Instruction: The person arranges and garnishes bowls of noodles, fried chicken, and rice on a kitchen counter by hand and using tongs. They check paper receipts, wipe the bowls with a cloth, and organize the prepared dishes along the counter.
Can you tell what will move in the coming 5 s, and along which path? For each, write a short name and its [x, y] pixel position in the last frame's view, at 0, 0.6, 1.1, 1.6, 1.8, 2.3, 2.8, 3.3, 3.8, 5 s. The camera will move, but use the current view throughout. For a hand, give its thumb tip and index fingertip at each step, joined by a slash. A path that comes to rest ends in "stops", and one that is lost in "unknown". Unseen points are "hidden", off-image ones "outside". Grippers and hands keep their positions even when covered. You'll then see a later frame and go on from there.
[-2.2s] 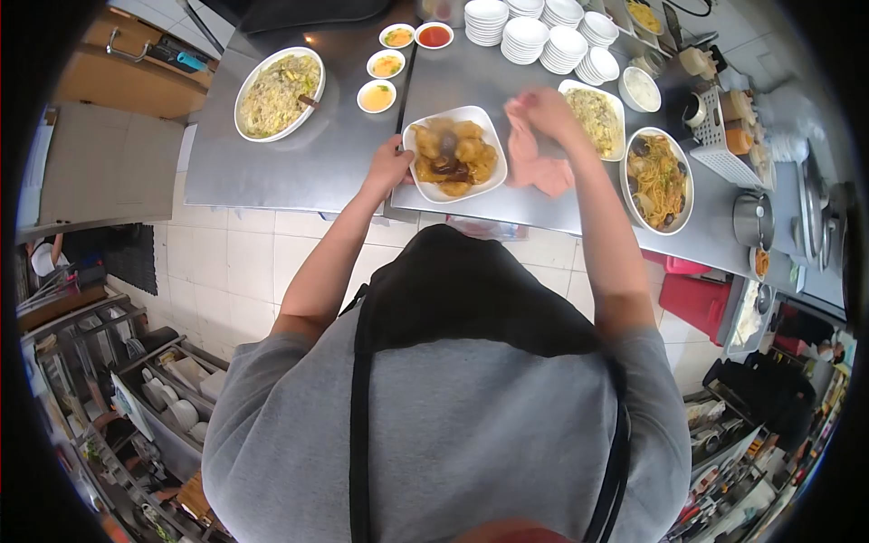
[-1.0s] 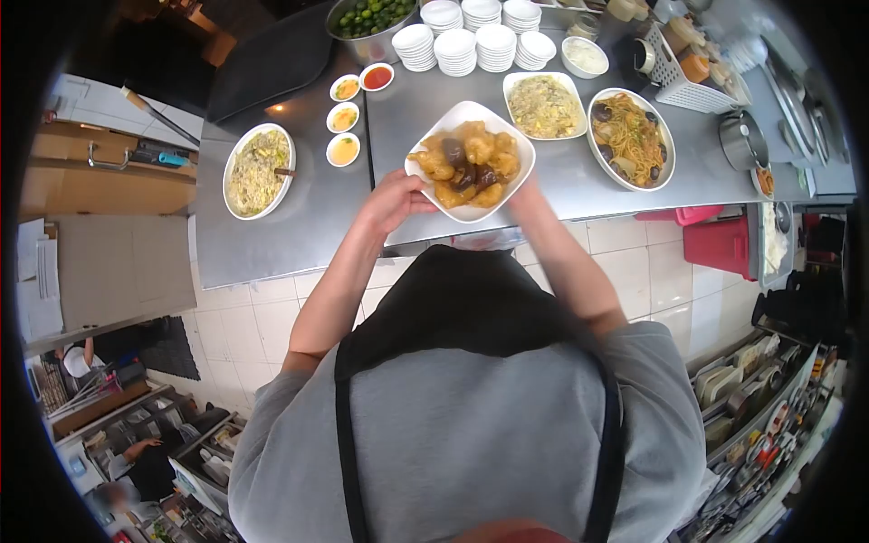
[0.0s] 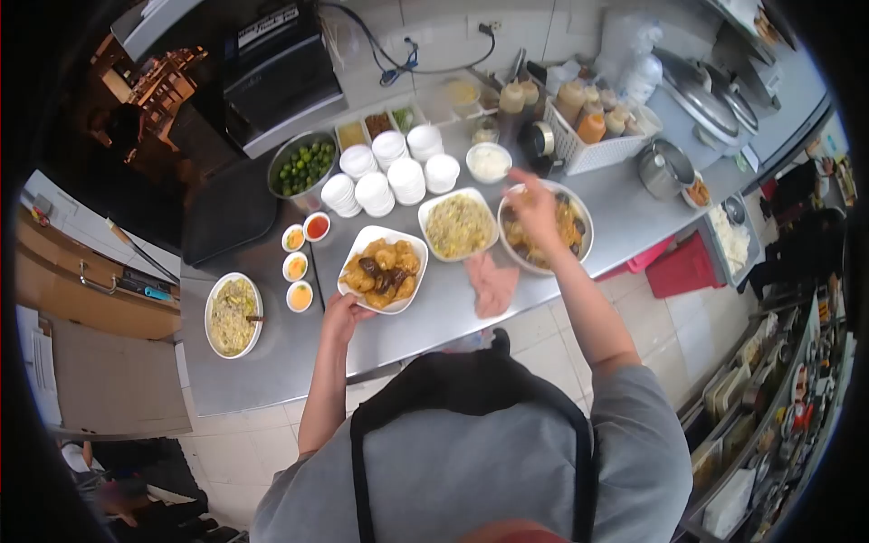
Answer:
white square bowl of battered pieces with mushrooms: [383, 269] [447, 209] [444, 203] [463, 211] [464, 205] [451, 217] [279, 327] [204, 385] [205, 368] [205, 368]
squeeze bottle of dark sauce: [512, 109] [512, 103] [500, 149] [527, 126] [535, 147] [518, 96] [513, 101] [510, 110] stops
left hand: [357, 290]/[364, 282] [420, 235]/[421, 230] [420, 226]/[422, 222] [435, 226]/[434, 222] [437, 226]/[437, 222] [427, 247]/[427, 239] [280, 367]/[278, 352] [212, 401]/[212, 398] [225, 405]/[221, 403] outside
right hand: [507, 189]/[511, 174] [501, 103]/[517, 80] [515, 149]/[492, 121] [512, 154]/[484, 145] [532, 160]/[500, 139] [511, 98]/[522, 68] [502, 85]/[518, 62] [495, 151]/[496, 138] [475, 181]/[472, 169] [679, 259]/[680, 268]

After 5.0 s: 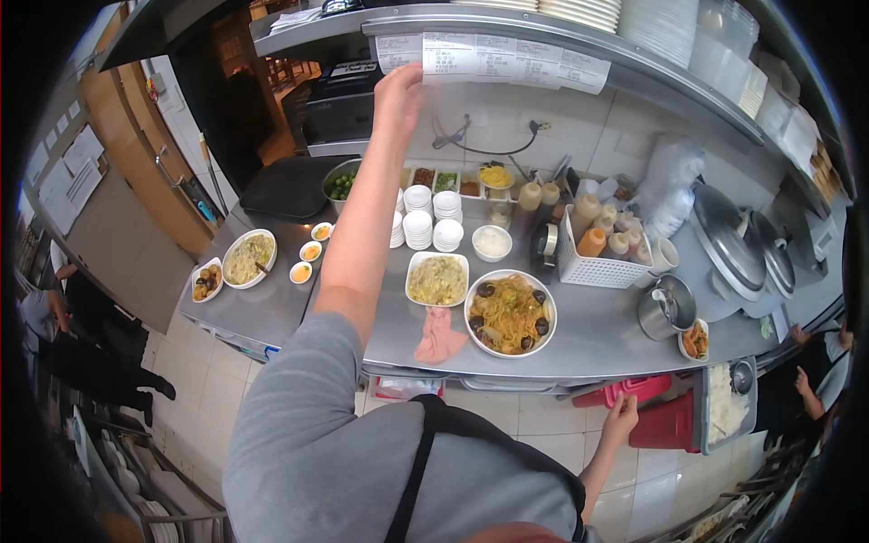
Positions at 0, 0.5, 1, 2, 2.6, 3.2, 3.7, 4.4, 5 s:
white square bowl of fried chicken: [694, 341] [694, 341] [694, 341] [696, 340] [665, 343] [370, 330] [353, 292] [369, 281] [371, 279]
left hand: [419, 66]/[426, 64] [429, 57]/[434, 58] [405, 64]/[406, 66] [563, 223]/[561, 221] [590, 283]/[588, 283] [345, 311]/[353, 301] [330, 305]/[329, 293] [354, 305]/[350, 297] [352, 305]/[348, 297]
right hand: [623, 390]/[621, 400] [597, 367]/[597, 377] [604, 355]/[607, 363] [701, 357]/[698, 359] [685, 355]/[683, 349] [406, 314]/[403, 311] [435, 330]/[434, 321] [676, 306]/[679, 308] [687, 306]/[689, 307]

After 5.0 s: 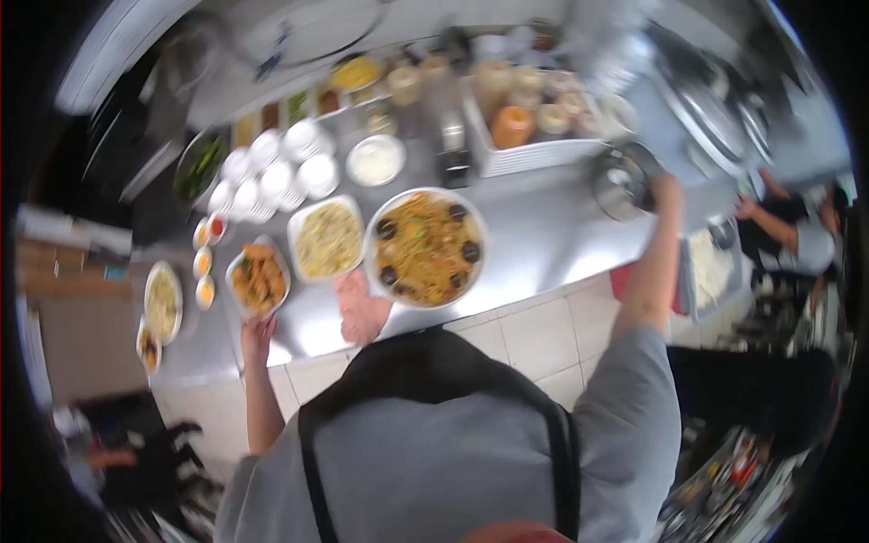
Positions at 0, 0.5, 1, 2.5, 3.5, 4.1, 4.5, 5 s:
small metal tongs: [635, 170] [491, 177] [279, 219] [290, 238] [277, 257] [285, 243] [251, 266] [256, 250]
left hand: [258, 313]/[252, 302] [251, 316]/[247, 301] [232, 323]/[236, 313] [225, 327]/[230, 319] stops
right hand: [657, 177]/[660, 178] [640, 150]/[632, 137] [263, 239]/[275, 226] [273, 259]/[254, 254] [261, 275]/[254, 262] [270, 257]/[266, 245] [230, 278]/[224, 269] [239, 250]/[243, 239]

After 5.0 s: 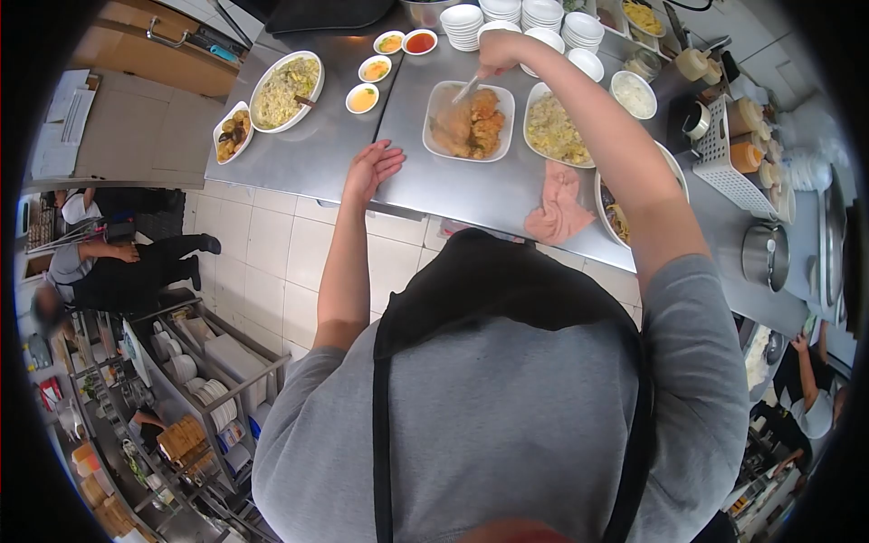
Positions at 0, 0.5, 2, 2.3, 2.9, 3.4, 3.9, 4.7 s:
pink cloth: [558, 208] [558, 208] [558, 208] [558, 208] [558, 208] [558, 208] [544, 214] [466, 164]
white square bowl of fried chicken: [468, 121] [468, 121] [477, 122] [475, 122] [486, 122] [486, 122] [448, 131] [392, 143]
small metal tongs: [467, 88] [473, 76] [526, 147] [518, 125] [785, 253] [784, 208] hidden hidden
left hand: [379, 141]/[389, 139] [380, 141]/[390, 139] [448, 153]/[446, 142] [450, 152]/[448, 141] [453, 154]/[453, 144] [451, 152]/[451, 142] [406, 151]/[411, 137] [364, 156]/[371, 137]
right hand: [484, 72]/[492, 66] [497, 65]/[500, 54] [544, 154]/[540, 147] [531, 126]/[531, 112] [789, 249]/[794, 255] [779, 205]/[788, 211] [552, 183]/[551, 181] [442, 146]/[439, 140]

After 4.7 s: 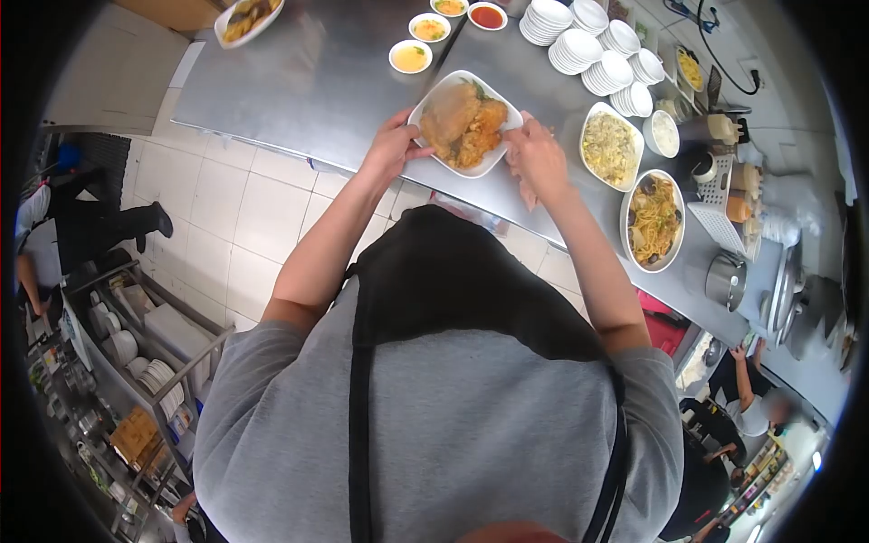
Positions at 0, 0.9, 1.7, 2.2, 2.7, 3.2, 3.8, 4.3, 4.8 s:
pink cloth: [523, 163] [549, 226] [535, 157] [536, 156] [542, 153] [533, 163] [571, 194] [507, 106] [536, 242]
white square bowl of fried chicken: [464, 124] [466, 119] [472, 134] [475, 136] [477, 133] [481, 120] [472, 127] [460, 112] [491, 107]
left hand: [420, 129]/[424, 107] [419, 118]/[427, 101] [439, 97]/[456, 87] [452, 92]/[455, 91] [452, 93]/[455, 92] [468, 66]/[475, 57] [441, 93]/[452, 88] [409, 120]/[422, 107] [456, 126]/[456, 122]
right hand: [516, 143]/[515, 135] [561, 238]/[553, 214] [529, 78]/[534, 80] [477, 84]/[483, 81] [549, 117]/[547, 116] [534, 137]/[533, 127] [544, 204]/[565, 177] [487, 110]/[490, 92] [549, 222]/[541, 220]

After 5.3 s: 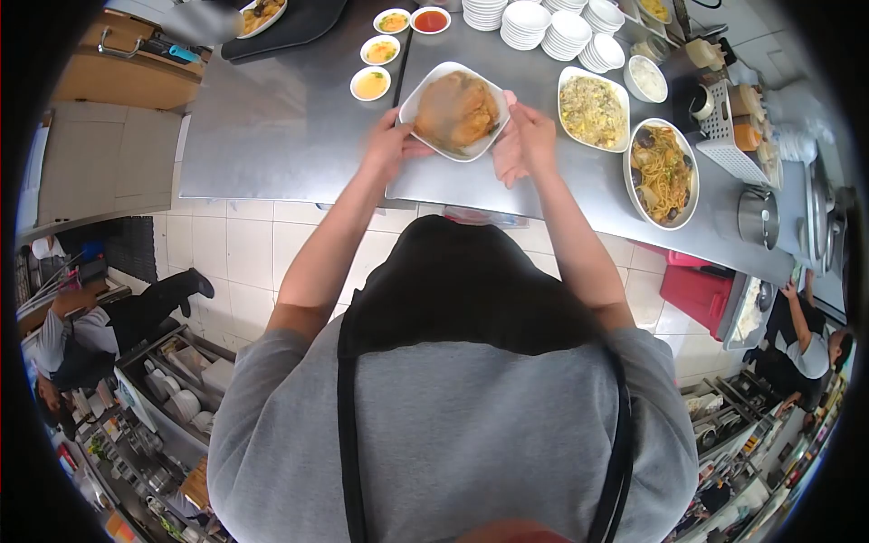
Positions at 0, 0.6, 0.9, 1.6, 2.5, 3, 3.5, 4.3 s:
pink cloth: [511, 149] [536, 181] [517, 112] [465, 186] [721, 226] stops
white square bowl of fried chicken: [455, 111] [450, 119] [409, 145] [462, 127] [492, 115] [475, 108] [481, 110] [497, 124]
left hand: [415, 120]/[416, 106] [409, 140]/[416, 124] [369, 168]/[378, 144] [423, 157]/[426, 135] [473, 146]/[472, 136] [453, 138]/[455, 142] [459, 138]/[458, 137] [460, 150]/[464, 136]
right hand: [514, 104]/[513, 103] [537, 201]/[536, 180] [509, 135]/[523, 105] [491, 219]/[477, 191] [748, 268]/[752, 268] [682, 239]/[677, 228] [691, 251]/[684, 252] [569, 82]/[576, 87]

